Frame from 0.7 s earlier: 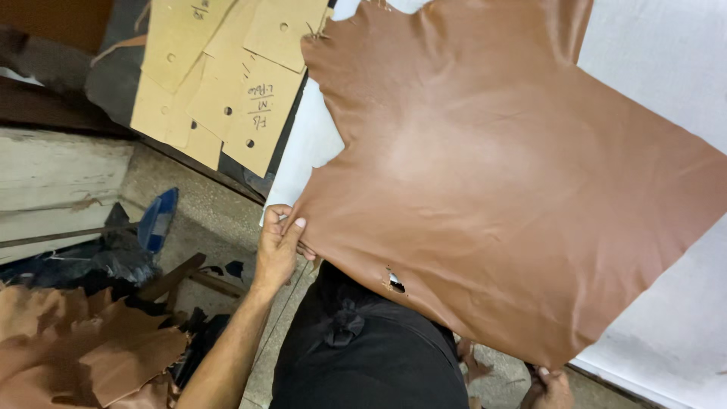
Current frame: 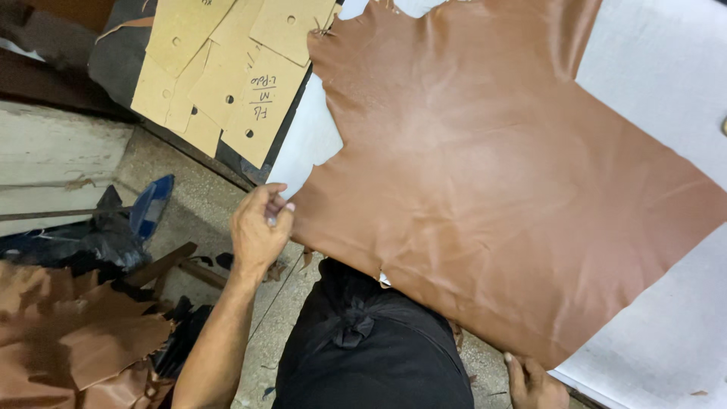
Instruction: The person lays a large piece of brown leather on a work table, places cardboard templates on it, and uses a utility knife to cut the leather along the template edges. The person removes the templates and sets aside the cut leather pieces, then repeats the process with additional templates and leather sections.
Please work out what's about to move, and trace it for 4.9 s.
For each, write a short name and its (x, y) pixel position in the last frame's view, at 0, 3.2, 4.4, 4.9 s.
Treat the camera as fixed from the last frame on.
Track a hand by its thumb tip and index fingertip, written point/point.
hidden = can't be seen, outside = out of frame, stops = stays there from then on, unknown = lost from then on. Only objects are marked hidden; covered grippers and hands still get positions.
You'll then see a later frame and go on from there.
large brown leather hide: (488, 176) (500, 200) (510, 171) (510, 171)
cardboard sleeve template: hidden (206, 92) (648, 177) (515, 157)
left hand: (289, 204)/(284, 187) (181, 89)/(172, 76) (477, 333)/(480, 319) (332, 240)/(364, 213)
right hand: (510, 360)/(518, 363) (491, 244)/(525, 202) outside (459, 368)/(442, 353)

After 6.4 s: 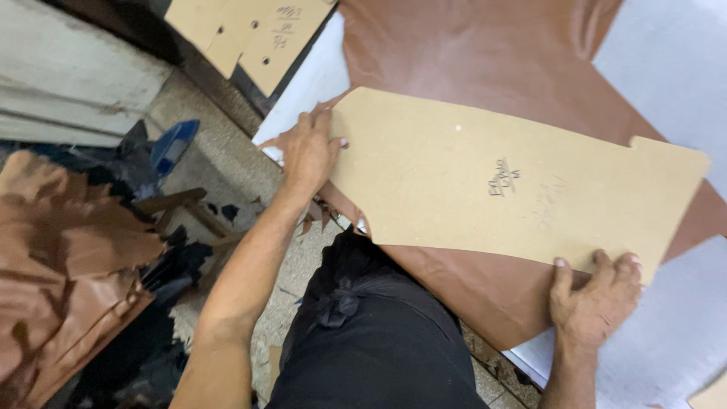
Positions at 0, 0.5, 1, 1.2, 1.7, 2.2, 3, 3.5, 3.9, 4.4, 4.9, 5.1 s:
large brown leather hide: (483, 148) (483, 148) (483, 148) (486, 108) (451, 98) (442, 80) (454, 122) (444, 125) (449, 115) (451, 120) (468, 130) (468, 130)
cardboard sleeve template: (500, 182) (472, 176) (467, 182) (477, 134) (477, 134) (477, 134) (477, 134) (477, 134) (470, 147) (492, 168) (478, 170) (477, 170)
right hand: (560, 266)/(599, 261) (558, 321)/(581, 318) (489, 184)/(507, 163) (498, 52)/outside (453, 2)/outside outside (496, 292)/(490, 299) (488, 312)/(483, 320) (664, 261)/(701, 263) (706, 280)/(718, 298) (575, 290)/(604, 284) (547, 285)/(582, 281)

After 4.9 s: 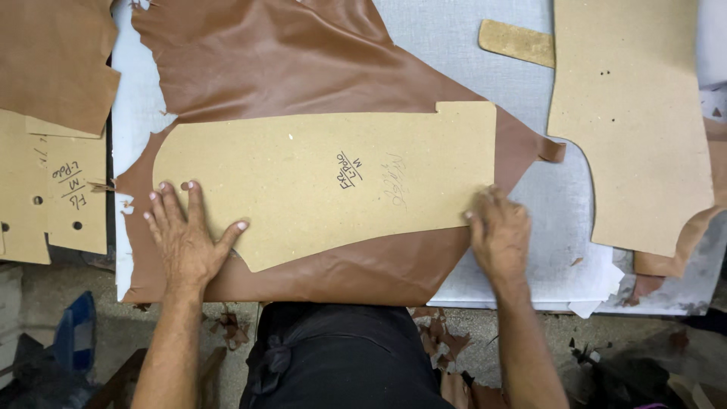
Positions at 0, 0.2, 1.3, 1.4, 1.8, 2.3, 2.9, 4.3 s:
large brown leather hide: (307, 148) (307, 148) (304, 155) (310, 157) (305, 137) (305, 137) (320, 133) (298, 144)
cardboard sleeve template: (332, 180) (331, 180) (503, 170) (500, 117) (445, 228) (287, 235) (175, 231) (358, 162)
left hand: (250, 225)/(195, 183) (249, 219)/(195, 174) (256, 257)/(219, 211) (232, 250)/(184, 210) (207, 255)/(221, 216) (153, 254)/(149, 221) (6, 267)/outside (208, 234)/(195, 201)
right hand: (472, 213)/(487, 193) (452, 224)/(472, 202) (539, 228)/(540, 223) (538, 251)/(541, 241) (324, 344)/(329, 305) (350, 295)/(350, 276) (457, 159)/(491, 127) (490, 200)/(508, 181)

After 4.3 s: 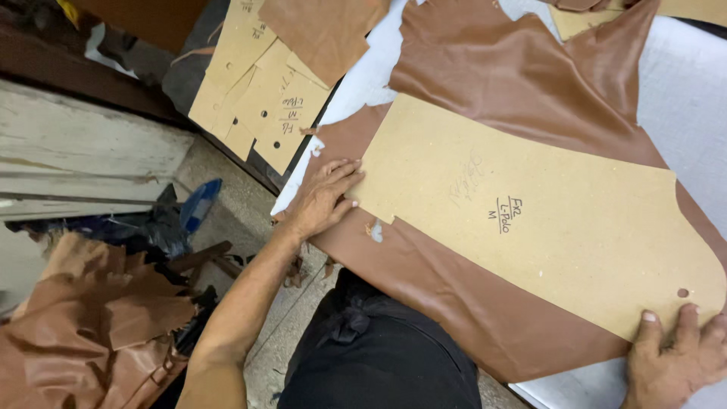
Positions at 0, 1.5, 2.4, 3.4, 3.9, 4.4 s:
cardboard sleeve template: (517, 210) (506, 208) (545, 227) (537, 228) (522, 208) (533, 212)
left hand: (356, 202)/(361, 171) (346, 204)/(349, 174) (416, 101)/(405, 86) (407, 100)/(409, 86) (377, 199)/(379, 154) (376, 205)/(378, 150)
right hand: (644, 326)/(682, 320) (650, 331)/(673, 321) (423, 183)/(453, 151) (415, 187)/(448, 154) (412, 168)/(435, 136) (638, 327)/(657, 315)

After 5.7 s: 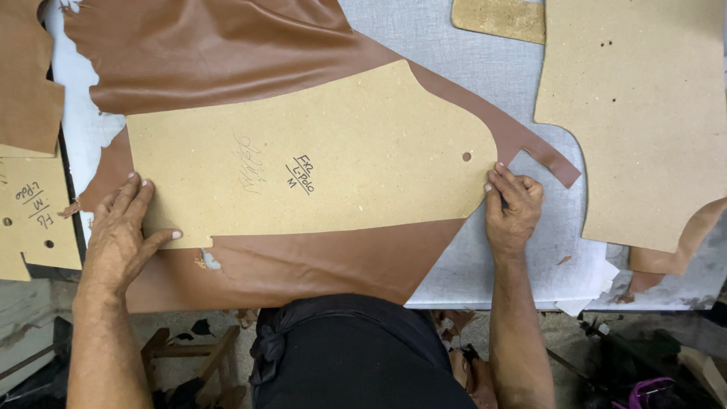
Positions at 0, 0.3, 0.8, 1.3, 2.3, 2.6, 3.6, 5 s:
wide cardboard body panel template: (636, 97) (636, 97) (636, 97) (625, 77) (704, 86) outside hidden hidden
metal utility knife: hidden hidden hidden hidden hidden (654, 168) (413, 112) (434, 46)
left hand: (181, 238)/(149, 184) (181, 238)/(147, 183) (177, 235)/(150, 180) (216, 216)/(169, 162) (217, 221)/(176, 163) (206, 238)/(206, 210) (232, 196)/(195, 154) (245, 188)/(159, 132)
right hand: (487, 186)/(492, 173) (487, 182)/(490, 172) (504, 187)/(515, 166) (650, 239)/(669, 245) outside outside (431, 121)/(429, 107) (462, 67)/(440, 46)

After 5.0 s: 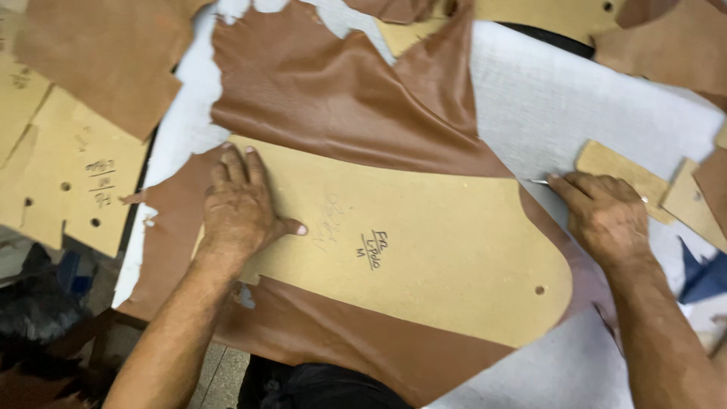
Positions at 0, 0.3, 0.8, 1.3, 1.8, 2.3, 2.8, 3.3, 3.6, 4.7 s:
metal utility knife: (550, 183) (528, 202) (549, 235) (569, 258) (498, 370) (642, 357) (431, 357) (230, 154) (232, 155) (277, 292)
narrow brown leather offcut: hidden hidden hidden hidden (603, 308) (604, 305) outside hidden hidden hidden
left hand: (305, 234)/(247, 153) (475, 286)/(478, 214) (481, 292)/(491, 218) (490, 334)/(539, 297) (495, 324)/(544, 296) (499, 334)/(543, 296) (368, 236)/(385, 221) (334, 189)/(323, 162) (323, 191)/(287, 167) (267, 235)/(318, 208)
right hand: (563, 205)/(550, 179) (531, 216)/(533, 195) (555, 249)/(537, 231) (573, 273)/(566, 254) (492, 368)/(503, 352) (638, 360)/(628, 332) (442, 368)/(438, 346) (248, 176)/(258, 168) (252, 168)/(261, 164) (304, 315)/(290, 281)

